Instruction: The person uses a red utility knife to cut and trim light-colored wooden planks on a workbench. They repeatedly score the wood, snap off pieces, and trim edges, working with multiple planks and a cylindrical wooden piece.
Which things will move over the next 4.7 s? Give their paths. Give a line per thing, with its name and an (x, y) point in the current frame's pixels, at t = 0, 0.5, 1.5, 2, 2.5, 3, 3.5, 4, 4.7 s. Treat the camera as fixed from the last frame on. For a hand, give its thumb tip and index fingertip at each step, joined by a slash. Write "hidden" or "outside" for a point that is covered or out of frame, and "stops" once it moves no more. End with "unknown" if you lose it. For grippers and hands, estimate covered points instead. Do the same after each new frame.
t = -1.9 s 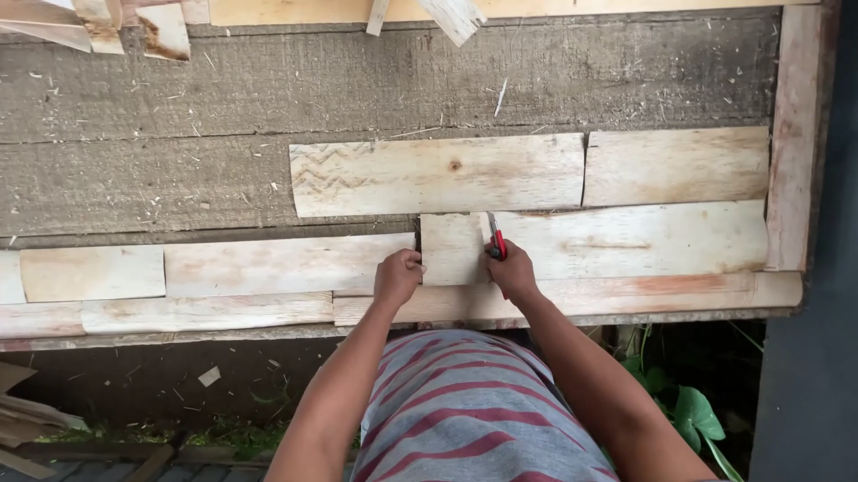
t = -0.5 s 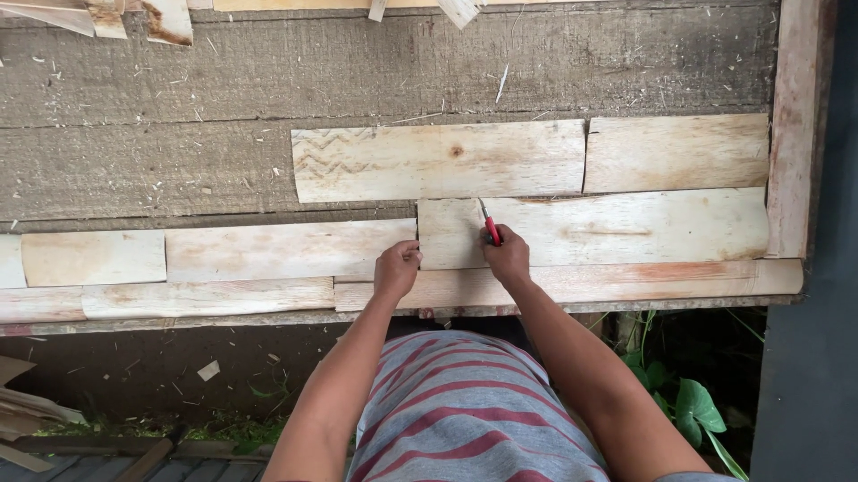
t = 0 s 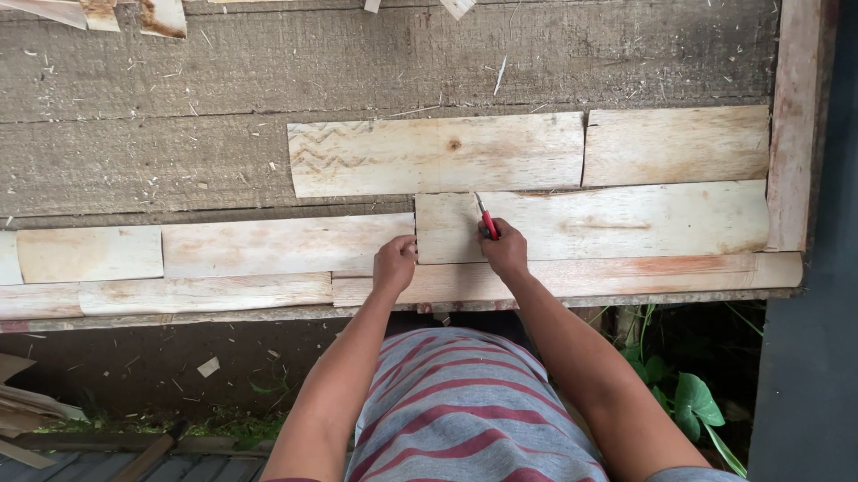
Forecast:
left hand: (410, 251)/(415, 240) (415, 249)/(416, 239) (420, 247)/(413, 240) (418, 251)/(415, 240) (420, 251)/(415, 242) (421, 249)/(414, 240) (427, 260)/(421, 235) (427, 256)/(427, 235) (420, 251)/(444, 206)

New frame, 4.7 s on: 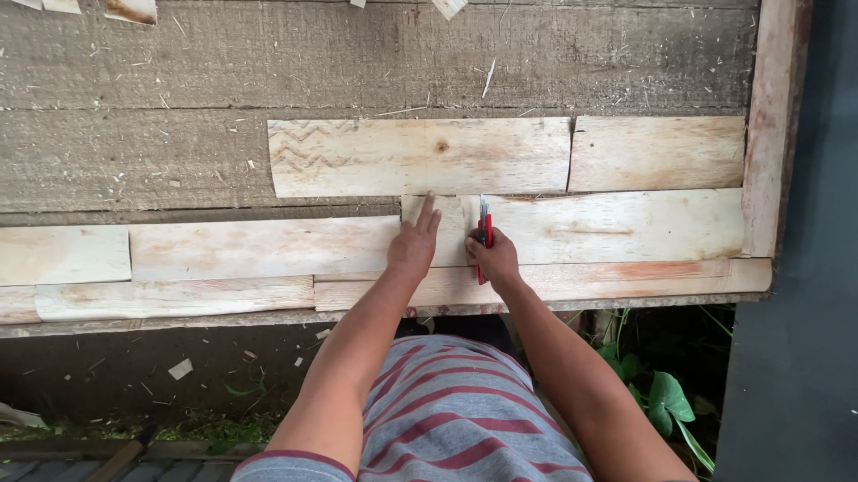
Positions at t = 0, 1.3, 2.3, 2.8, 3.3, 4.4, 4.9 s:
left hand: (410, 257)/(435, 212) (415, 254)/(437, 213) (404, 257)/(406, 228) (401, 240)/(399, 219) (418, 249)/(409, 212) (447, 270)/(449, 217) (433, 263)/(444, 220)

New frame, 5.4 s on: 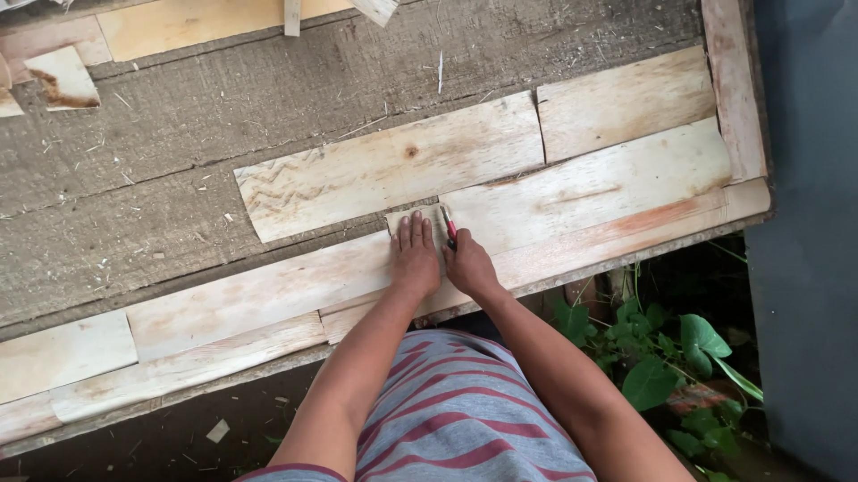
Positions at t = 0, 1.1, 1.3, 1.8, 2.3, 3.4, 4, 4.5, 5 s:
red utility knife: (450, 232) (444, 222) (444, 223) (443, 220) (441, 220) (445, 233) (452, 256) (458, 277) (462, 289)
right hand: (443, 247)/(455, 247) (440, 244)/(447, 246) (443, 246)/(448, 246) (443, 243)/(447, 242) (439, 243)/(446, 241) (444, 258)/(450, 257) (453, 281)/(457, 276) (461, 303)/(468, 294) (461, 312)/(472, 306)

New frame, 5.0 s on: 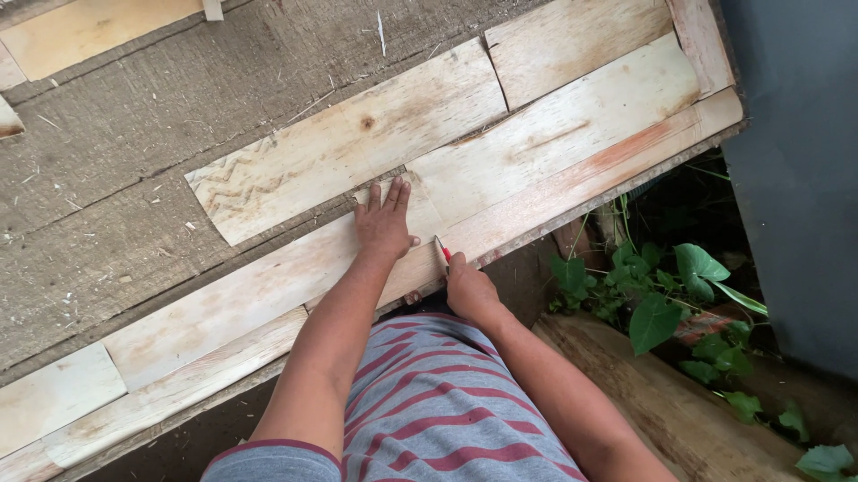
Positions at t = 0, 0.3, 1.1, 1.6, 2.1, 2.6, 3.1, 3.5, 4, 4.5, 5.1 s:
red utility knife: (445, 254) (449, 259) (460, 201) (380, 111) (259, 38) (199, 40) (200, 42) (200, 42) (194, 39) (199, 45) (231, 65)
small square wood veneer piece: (394, 214) (393, 215) (398, 212) (308, 129) (178, 70) (187, 79) (185, 84) (185, 84) (188, 85) (188, 79) (189, 78)
left hand: (418, 240)/(406, 186) (418, 241)/(406, 187) (416, 245)/(394, 184) (326, 152)/(280, 114) (209, 100)/(146, 69) (217, 81)/(176, 46) (215, 83)/(177, 43) (209, 74)/(171, 38) (206, 73)/(170, 35) (213, 77)/(169, 34) (203, 64)/(169, 36)
right hand: (448, 278)/(459, 270) (453, 284)/(463, 272) (441, 211)/(449, 208) (358, 125)/(371, 121) (245, 64)/(260, 56) (200, 61)/(218, 54) (204, 62)/(220, 52) (204, 63)/(221, 53) (198, 61)/(217, 54) (204, 70)/(224, 61) (235, 92)/(250, 73)

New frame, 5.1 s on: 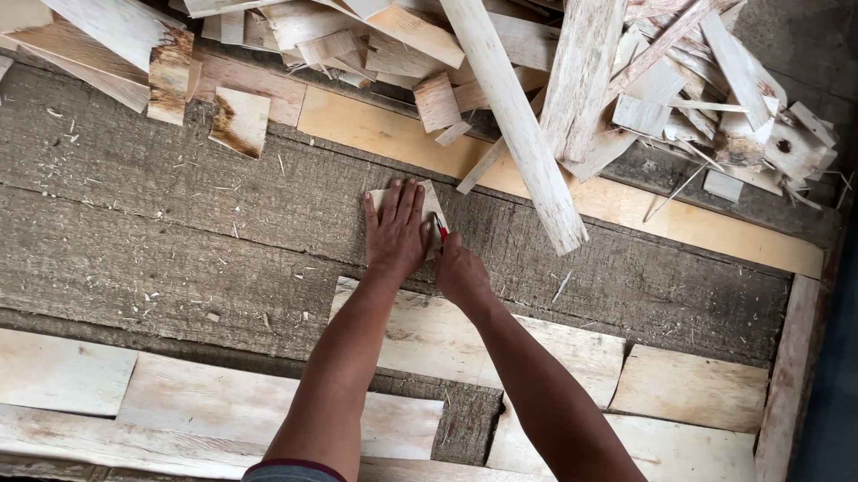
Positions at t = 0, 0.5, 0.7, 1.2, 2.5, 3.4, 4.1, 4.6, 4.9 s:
red utility knife: (442, 232) (449, 260) (453, 272) (460, 258) (436, 197) (442, 225) (449, 249) (452, 268) (455, 277)
right hand: (431, 255)/(449, 243) (441, 282)/(455, 274) (445, 291)/(458, 284) (447, 279)/(460, 276) (427, 217)/(444, 214) (433, 251)/(449, 240) (436, 274)/(453, 264) (444, 292)/(459, 279) (447, 300)/(462, 289)

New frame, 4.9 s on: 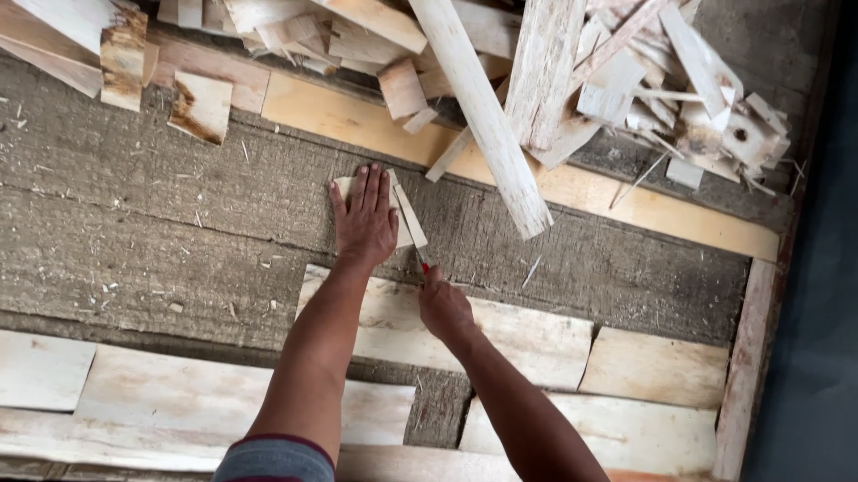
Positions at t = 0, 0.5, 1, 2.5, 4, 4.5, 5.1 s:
red utility knife: (425, 268) (439, 234) (431, 237) (491, 447) (487, 440) (489, 439) (459, 429)
small square wood veneer piece: (373, 210) (377, 229) (380, 228) (441, 422) stops
left hand: (393, 206)/(384, 173) (341, 199)/(336, 165) (355, 225)/(345, 212) (414, 419)/(412, 400) (416, 423)/(417, 399) (415, 414)/(422, 385) (407, 454)/(419, 407)
right hand: (417, 290)/(433, 279) (417, 256)/(438, 249) (412, 251)/(425, 247) (471, 458)/(482, 453) (466, 446)/(477, 444) (464, 445)/(477, 445) (444, 446)/(459, 436)

